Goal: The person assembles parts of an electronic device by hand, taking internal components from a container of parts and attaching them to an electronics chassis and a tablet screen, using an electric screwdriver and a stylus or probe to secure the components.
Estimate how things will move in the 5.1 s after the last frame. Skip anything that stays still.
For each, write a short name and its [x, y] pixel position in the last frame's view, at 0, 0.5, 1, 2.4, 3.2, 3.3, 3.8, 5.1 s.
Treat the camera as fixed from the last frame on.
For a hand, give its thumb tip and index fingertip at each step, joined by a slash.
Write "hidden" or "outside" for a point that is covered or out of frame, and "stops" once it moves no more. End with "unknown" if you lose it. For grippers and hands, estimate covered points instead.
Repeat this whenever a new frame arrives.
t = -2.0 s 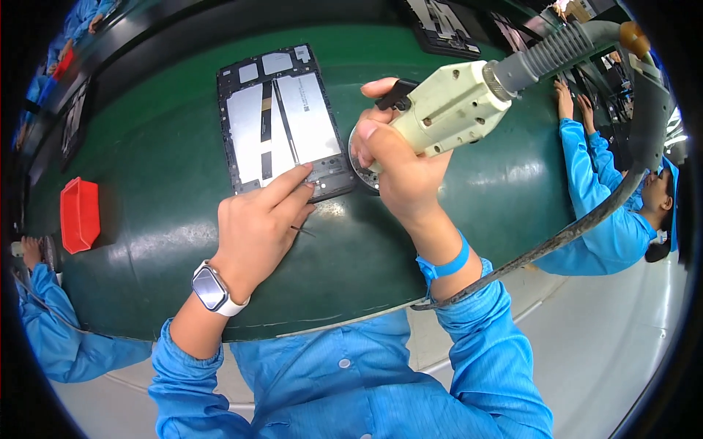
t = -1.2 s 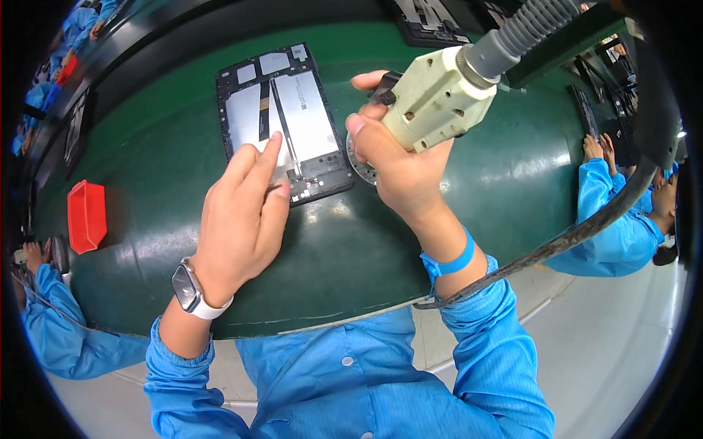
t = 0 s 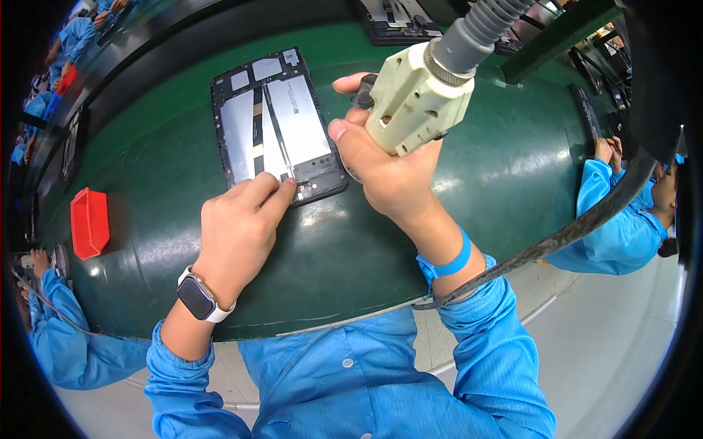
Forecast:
cream electric screwdriver: [417, 99] [417, 98] [417, 96] [412, 102] [410, 104] [412, 104] [428, 110] [410, 111]
tablet chassis with silver plate: [275, 128] [276, 130] [276, 130] [273, 127] [275, 125] [277, 125] [260, 126] [143, 82]
tablet chassis with silver plate: [398, 13] [398, 13] [398, 13] [398, 13] [398, 13] [398, 13] [398, 13] outside
thin black plastic probe: hidden hidden hidden [255, 209] [244, 217] [238, 234] [264, 252] [254, 50]
left hand: [272, 205]/[289, 187] [278, 215]/[285, 189] [244, 212]/[251, 199] [287, 196]/[288, 190] [283, 200]/[283, 186] [283, 201]/[282, 184] [274, 209]/[259, 207] [283, 38]/[256, 42]
right hand: [335, 125]/[341, 82] [336, 123]/[342, 82] [333, 122]/[344, 82] [335, 127]/[346, 84] [334, 129]/[352, 82] [336, 128]/[355, 82] [358, 123]/[374, 83] [357, 120]/[369, 88]

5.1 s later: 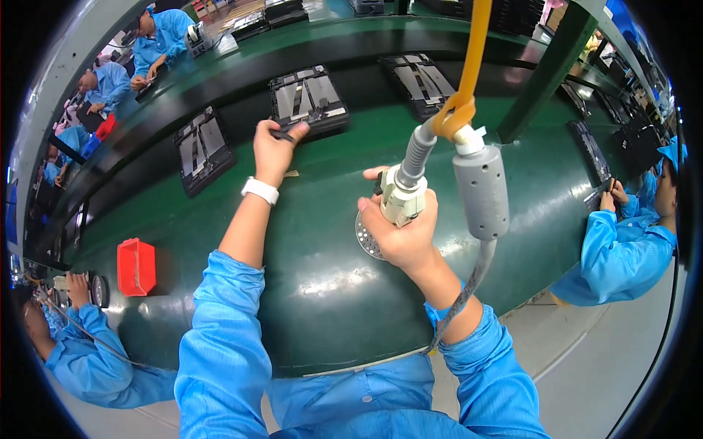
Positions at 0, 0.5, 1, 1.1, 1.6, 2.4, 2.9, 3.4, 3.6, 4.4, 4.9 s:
cream electric screwdriver: [403, 195] [423, 181] [452, 198] [449, 198] [444, 201] [432, 212] [418, 219] [457, 199] [445, 197] [441, 205] [395, 214]
tablet chassis with silver plate: [308, 102] [305, 197] [308, 223] [308, 221] [308, 220] [306, 220] [304, 217] [308, 213] stops
thin black plastic probe: [282, 136] [255, 252] [337, 294] [344, 288] [338, 287] [339, 285] [338, 284] [329, 285] stops
left hand: [306, 125]/[283, 128] [272, 224]/[260, 237] [346, 292]/[350, 281] [352, 286]/[357, 275] [347, 278]/[352, 267] [351, 276]/[349, 266] [351, 277]/[347, 267] [340, 276]/[340, 265] [343, 275]/[342, 263] [325, 276]/[338, 267] [328, 281]/[340, 269]
right hand: [363, 205]/[370, 181] [377, 203]/[378, 179] [401, 216]/[407, 190] [401, 215]/[404, 190] [395, 216]/[397, 193] [374, 232]/[372, 198] [357, 239]/[360, 214] [401, 213]/[405, 185] [393, 211]/[396, 185] [380, 220]/[385, 189] [339, 235]/[337, 207]

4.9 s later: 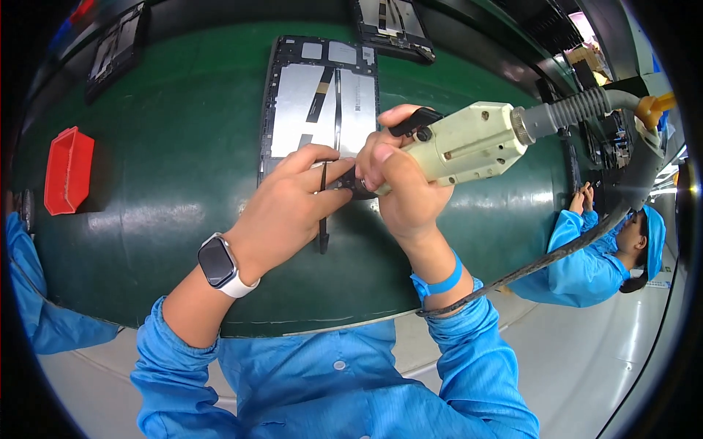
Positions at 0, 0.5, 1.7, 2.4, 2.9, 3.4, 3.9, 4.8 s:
cream electric screwdriver: [464, 145] [445, 138] [429, 159] [466, 126] [469, 119] [472, 120] [464, 121] [442, 111]
tablet chassis with silver plate: [322, 112] [331, 107] [331, 107] [333, 111] [330, 112] [332, 113] [335, 114] [289, 111]
thin black plastic probe: [324, 209] [289, 215] [293, 154] [286, 166] [296, 174] [294, 174] [283, 198] hidden
left hand: [323, 207]/[345, 194] [324, 177]/[332, 137] [365, 133]/[336, 82] [330, 181]/[332, 168] [326, 182]/[329, 176] [323, 182]/[322, 177] [307, 173]/[317, 165] [278, 162]/[242, 147]
right hand: [380, 148]/[387, 113] [369, 145]/[381, 113] [348, 193]/[355, 124] [397, 139]/[419, 94] [406, 126]/[425, 90] [406, 125]/[429, 89] [409, 124]/[429, 92] [417, 126]/[444, 89]

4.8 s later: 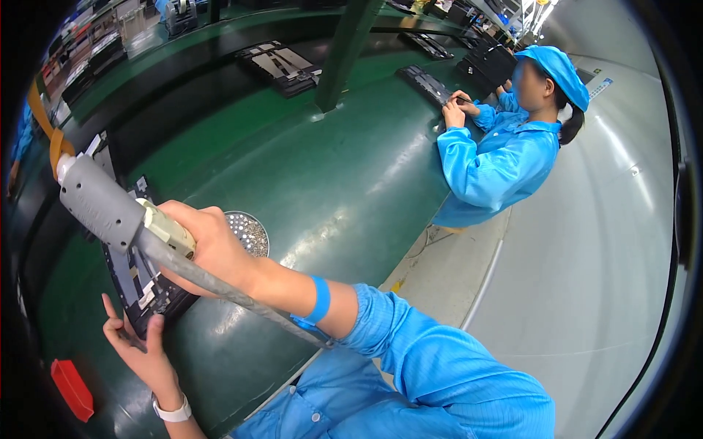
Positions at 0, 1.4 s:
tablet chassis with silver plate: [141, 269] [52, 283]
left hand: [148, 315]/[125, 320] [83, 249]/[73, 248]

